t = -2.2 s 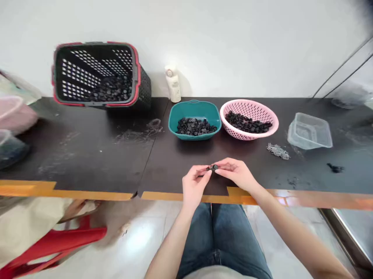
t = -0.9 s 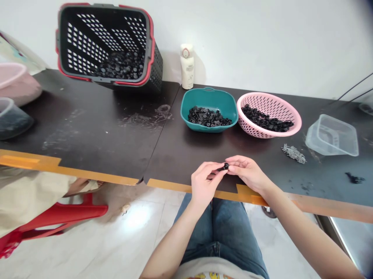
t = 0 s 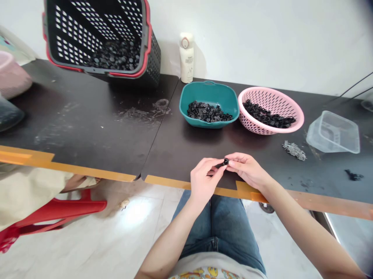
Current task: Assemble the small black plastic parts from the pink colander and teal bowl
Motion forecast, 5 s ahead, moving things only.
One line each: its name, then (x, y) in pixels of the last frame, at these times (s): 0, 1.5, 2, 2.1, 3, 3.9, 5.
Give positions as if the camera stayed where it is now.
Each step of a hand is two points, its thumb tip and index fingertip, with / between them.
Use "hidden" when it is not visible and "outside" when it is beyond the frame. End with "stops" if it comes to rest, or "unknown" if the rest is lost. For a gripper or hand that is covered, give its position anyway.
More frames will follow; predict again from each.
small black plastic assembly: (226, 161) (234, 145) (232, 149) (231, 150) (233, 151) hidden (176, 133)
left hand: (224, 169)/(225, 162) (240, 145)/(244, 140) (236, 148)/(243, 141) (235, 148)/(241, 141) (240, 151)/(243, 144) (215, 142)/(216, 141) unknown
right hand: (229, 163)/(226, 157) (249, 140)/(249, 143) (243, 143)/(244, 147) (241, 143)/(244, 147) (243, 146)/(252, 148) (256, 141)/(253, 142) (287, 153)/(285, 153)

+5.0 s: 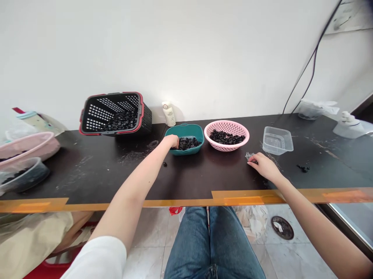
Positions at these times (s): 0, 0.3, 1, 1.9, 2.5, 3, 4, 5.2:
black plastic cap: hidden hidden hidden hidden hidden hidden (215, 146) (207, 156)
right hand: (250, 162)/(250, 162) (250, 159)/(250, 161) (214, 152)/(213, 150) (208, 159)/(207, 158) (210, 163)/(211, 165) (213, 157)/(209, 153) (216, 146)/(216, 145) (209, 155)/(207, 155)

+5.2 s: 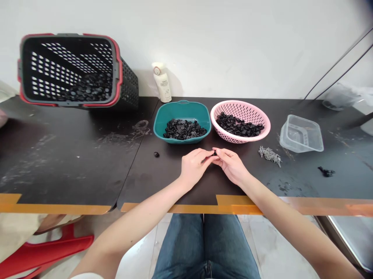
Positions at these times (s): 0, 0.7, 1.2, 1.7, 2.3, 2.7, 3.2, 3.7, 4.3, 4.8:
black plastic disc: (214, 153) (214, 154) (215, 155) (215, 157) (215, 157) (215, 157) (215, 160) (212, 154) (158, 159) (157, 161)
black plastic cap: (216, 153) (215, 153) (216, 154) (216, 156) (216, 156) (216, 157) (216, 160) (212, 154) (158, 159) (157, 161)
left hand: (215, 158)/(215, 154) (217, 159)/(216, 149) (216, 159)/(216, 154) (217, 160)/(217, 154) (217, 162)/(220, 154) (216, 162)/(219, 154) (217, 164)/(221, 157) (214, 158)/(216, 153) (161, 162)/(160, 154) (183, 128)/(182, 127)
right hand: (218, 151)/(215, 150) (219, 154)/(215, 150) (220, 155)/(219, 155) (220, 156)/(222, 157) (221, 155)/(224, 157) (221, 157)/(225, 159) (220, 159)/(230, 161) (219, 152)/(220, 153) (247, 158)/(246, 156) (265, 159)/(265, 157)

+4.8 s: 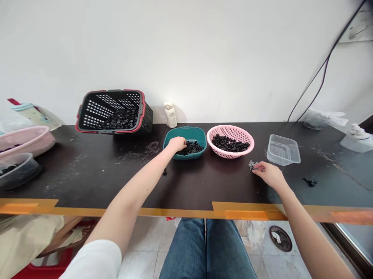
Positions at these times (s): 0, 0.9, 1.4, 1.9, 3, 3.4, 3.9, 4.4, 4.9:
left hand: (186, 147)/(185, 146) (209, 166)/(206, 167) (213, 173)/(208, 169) (213, 172)/(208, 174) (201, 159)/(207, 166) (201, 158)/(206, 166) (207, 166)/(205, 162) (208, 169)/(207, 166) (208, 170)/(207, 168)
right hand: (254, 171)/(255, 170) (222, 164)/(222, 164) (212, 170)/(214, 166) (213, 173)/(214, 171) (220, 147)/(223, 147) (210, 166)/(207, 162) (213, 164)/(211, 160) (211, 166)/(209, 163) (210, 167)/(209, 166)

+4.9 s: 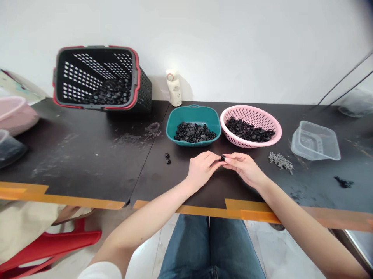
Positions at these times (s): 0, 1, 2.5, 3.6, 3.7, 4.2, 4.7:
left hand: (224, 164)/(222, 160) (224, 162)/(227, 151) (226, 166)/(225, 158) (225, 168)/(227, 160) (225, 167)/(227, 159) (225, 166)/(227, 157) (224, 169)/(225, 162)
right hand: (227, 161)/(225, 158) (230, 158)/(226, 153) (229, 163)/(230, 159) (228, 163)/(240, 165) (228, 162)/(240, 164) (230, 162)/(236, 162) (228, 164)/(233, 163)

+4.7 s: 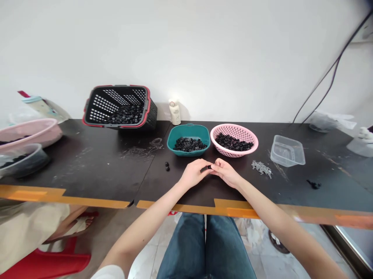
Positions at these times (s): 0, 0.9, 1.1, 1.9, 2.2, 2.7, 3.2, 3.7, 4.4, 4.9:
black plastic disc: (209, 167) (169, 172) stops
black plastic cap: (209, 167) (169, 172) stops
left hand: (211, 171)/(213, 166) (180, 142)/(180, 140) (182, 142)/(181, 141) (186, 133)/(186, 131) (212, 157)/(213, 155) (212, 165)/(213, 162) (215, 168)/(217, 166) (212, 164)/(213, 161) stops
right hand: (213, 166)/(219, 167) (221, 170)/(221, 169) (243, 174)/(242, 174) (257, 167)/(256, 168) (257, 168)/(257, 169) (253, 166)/(253, 167) (256, 163)/(257, 164) (223, 159)/(221, 156) (217, 163)/(220, 160) (217, 164)/(220, 166)

